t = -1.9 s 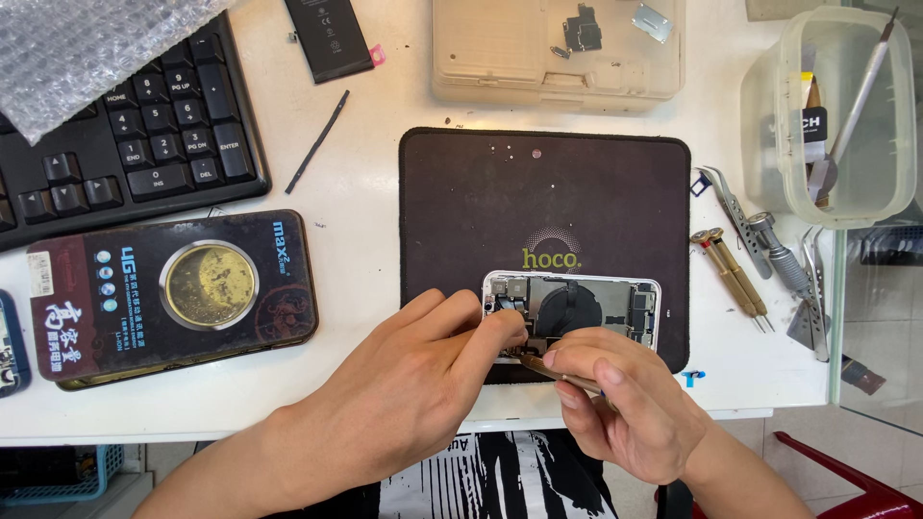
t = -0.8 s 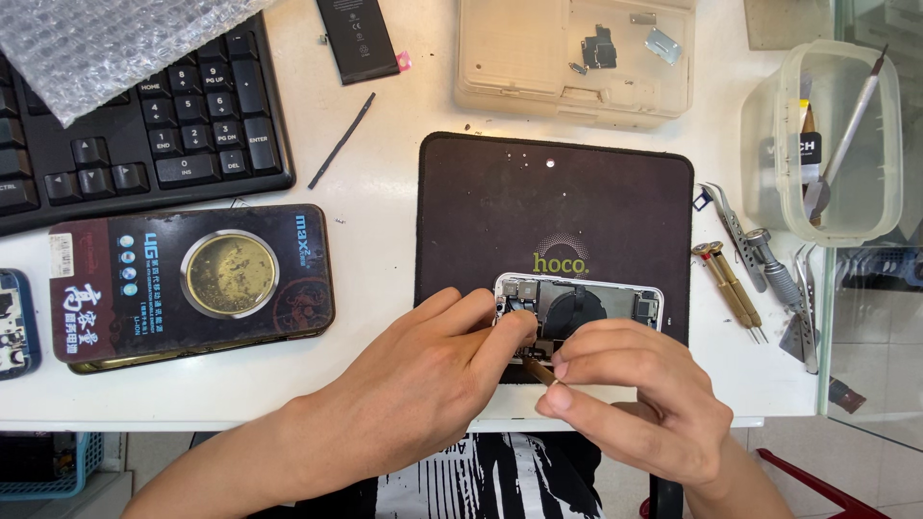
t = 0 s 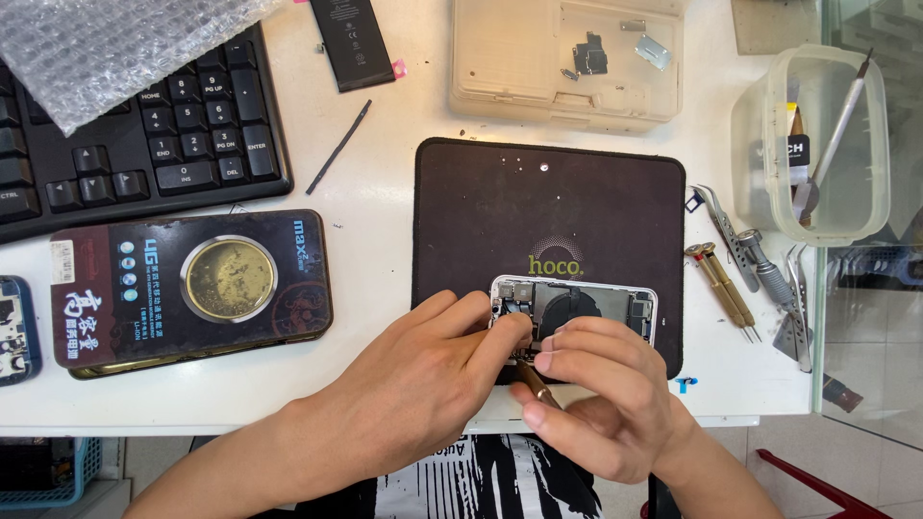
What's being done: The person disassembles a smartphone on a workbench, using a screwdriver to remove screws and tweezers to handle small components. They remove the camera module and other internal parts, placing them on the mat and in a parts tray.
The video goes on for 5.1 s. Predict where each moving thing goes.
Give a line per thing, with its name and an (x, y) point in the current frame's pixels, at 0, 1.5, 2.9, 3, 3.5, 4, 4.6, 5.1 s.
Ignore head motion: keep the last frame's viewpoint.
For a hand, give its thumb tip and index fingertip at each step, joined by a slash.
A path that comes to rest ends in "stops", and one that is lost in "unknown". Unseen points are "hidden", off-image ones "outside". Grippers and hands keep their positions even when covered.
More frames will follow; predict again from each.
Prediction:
bronze screwdriver with blue-ringed cap: (535, 383) (698, 301) stops
gold precision screwdriver: (731, 291) (737, 268) (748, 156) (765, 138) (728, 102) (735, 111) (618, 368) (618, 362)
left hand: (484, 383)/(516, 331) (458, 355)/(508, 326) (500, 381)/(515, 346) (502, 381)/(510, 352) (487, 370)/(478, 368) (501, 370)/(498, 353) (541, 367)/(525, 336) (537, 364)/(525, 345)
right hand: (505, 393)/(529, 401) (741, 285)/(747, 260) (721, 163)/(799, 134) (741, 146)/(805, 140) (722, 119)/(741, 103) (733, 126)/(756, 104) (607, 373)/(650, 346) (608, 363)/(648, 336)

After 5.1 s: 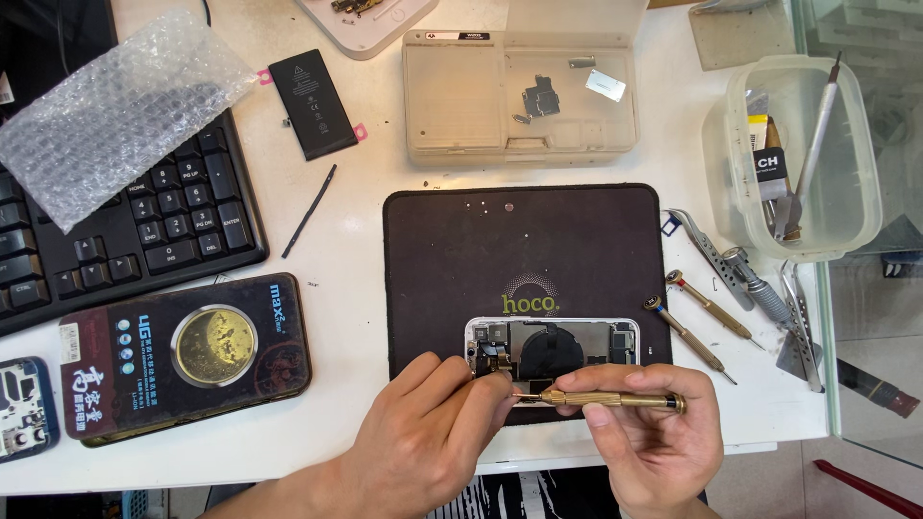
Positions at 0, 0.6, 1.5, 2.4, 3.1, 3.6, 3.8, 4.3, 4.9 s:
gold precision screwdriver: (603, 399) (604, 398) (648, 406) (641, 427) (628, 424) (624, 430) (614, 419) (602, 416) (604, 413)
right hand: (597, 399)/(635, 370) (595, 400)/(631, 366) (645, 405)/(713, 370) (631, 433)/(687, 427) (622, 434)/(639, 424) (614, 443)/(614, 430) (609, 434)/(626, 417) (597, 424)/(620, 418) (592, 420)/(620, 417)

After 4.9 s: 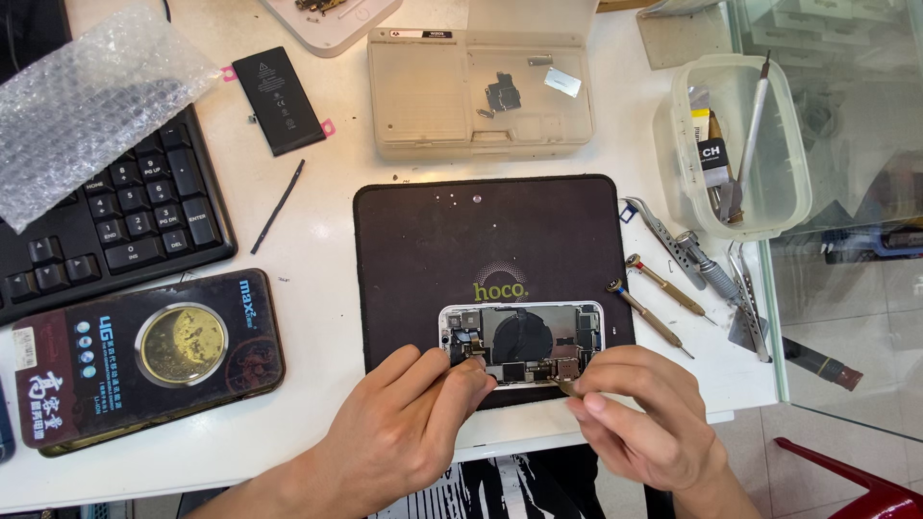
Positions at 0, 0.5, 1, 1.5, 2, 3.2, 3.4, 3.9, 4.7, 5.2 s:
gold precision screwdriver: (575, 394) (578, 399) (665, 418) (579, 383) (572, 380) (516, 408) (507, 401) (488, 411) (477, 420) (477, 421)
left hand: (486, 396)/(476, 374) (487, 398)/(475, 378) (487, 393)/(470, 374) (482, 396)/(475, 373) (483, 397)/(473, 374) (469, 390)/(449, 385) (464, 391)/(447, 387) (460, 397)/(450, 385) (458, 403)/(452, 384) (464, 404)/(453, 385)
right hand: (564, 403)/(590, 394) (577, 416)/(588, 399) (639, 396)/(694, 365) (577, 386)/(650, 334) (569, 381)/(632, 330) (502, 415)/(531, 386) (498, 409)/(518, 375) (485, 414)/(484, 406) (458, 427)/(455, 426) (449, 435)/(452, 427)

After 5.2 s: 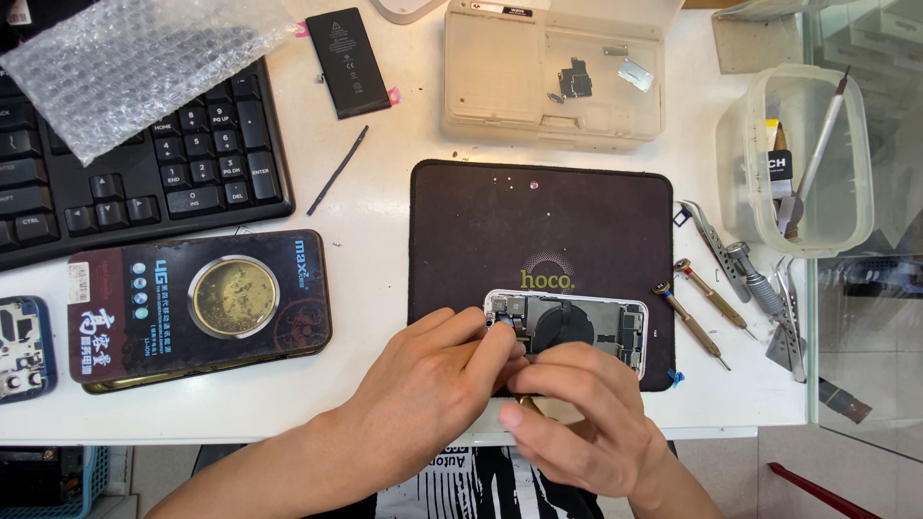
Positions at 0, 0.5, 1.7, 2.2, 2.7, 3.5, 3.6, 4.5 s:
gold precision screwdriver: (528, 404) (532, 411) (642, 383) (624, 379) (622, 382) (620, 379) (620, 379) (645, 392)
left hand: (506, 387)/(500, 367) (512, 376)/(501, 361) (526, 379)/(510, 364) (534, 386)/(498, 380) (535, 386)/(499, 383) (537, 386)/(506, 378) (537, 386)/(506, 378) (526, 402)/(516, 360)
right hand: (493, 416)/(508, 406) (502, 415)/(505, 417) (655, 380)/(750, 348) (624, 380)/(711, 342) (628, 380)/(711, 347) (623, 380)/(704, 343) (623, 379)/(706, 342) (638, 390)/(738, 368)

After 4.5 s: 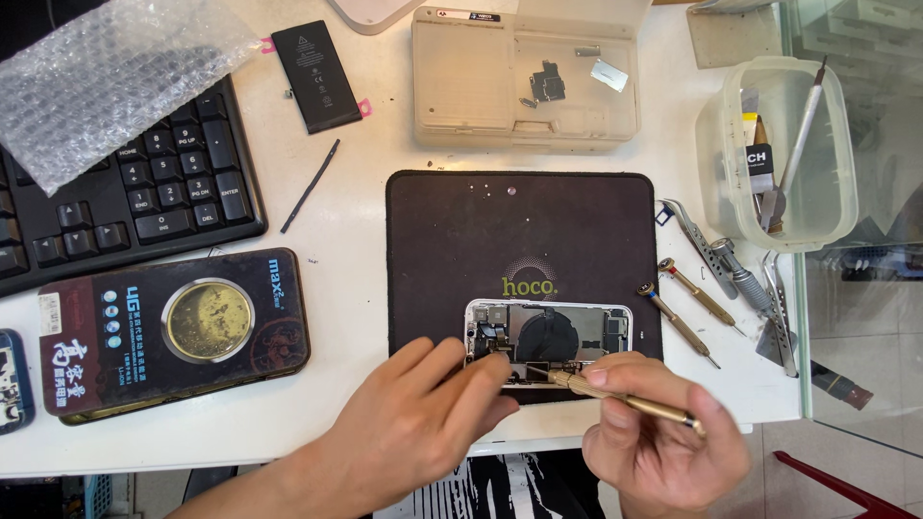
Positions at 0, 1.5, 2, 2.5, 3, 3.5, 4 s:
gold precision screwdriver: (623, 399) (613, 375) (600, 384) (607, 395) (598, 387) (594, 388) (644, 397)
left hand: (507, 413)/(496, 371) (491, 425)/(492, 376) (508, 402)/(495, 363) (501, 399)/(498, 362) (505, 403)/(499, 363) (504, 403)/(498, 364) (470, 396)/(507, 343)
right hand: (617, 397)/(713, 373) (623, 371)/(687, 339) (615, 379)/(677, 336) (625, 396)/(693, 352) (612, 384)/(674, 341) (606, 388)/(667, 346) (665, 396)/(744, 370)

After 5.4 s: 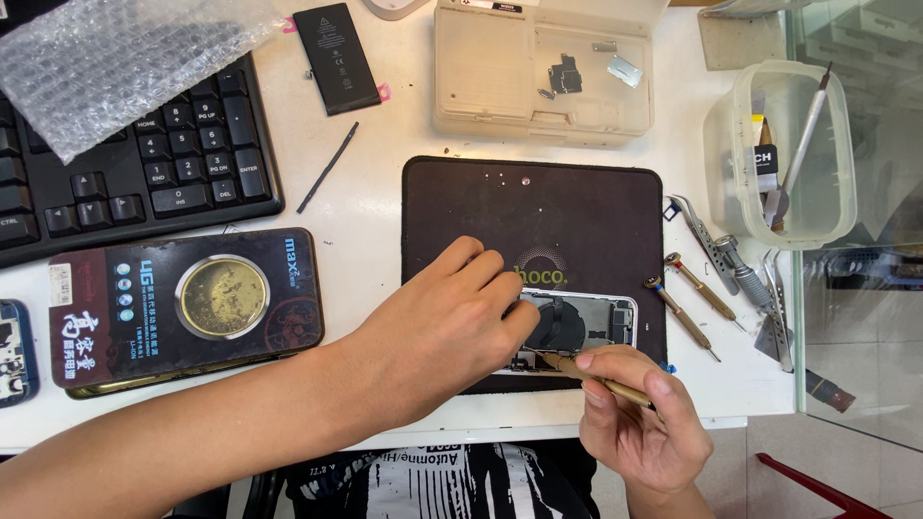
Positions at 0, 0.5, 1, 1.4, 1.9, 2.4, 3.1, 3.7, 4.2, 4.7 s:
gold precision screwdriver: (603, 381) (584, 367) (571, 359) (559, 352) (541, 347) (536, 346) (522, 351) stops
left hand: (471, 337)/(490, 322) (479, 338)/(496, 326) (475, 335)/(501, 320) (473, 332)/(496, 320) (480, 332)/(496, 320) (482, 335)/(497, 320) (489, 336)/(495, 322) (495, 338)/(495, 324) (498, 337)/(498, 321) (503, 340)/(496, 324)
right hand: (598, 384)/(663, 362) (577, 366)/(631, 345) (560, 355)/(606, 335) (552, 353)/(586, 333) (535, 351)/(558, 337) (522, 350)/(553, 343) (526, 359)/(542, 343) (520, 360)/(529, 350) (527, 357)/(541, 341) (532, 363)/(548, 348)

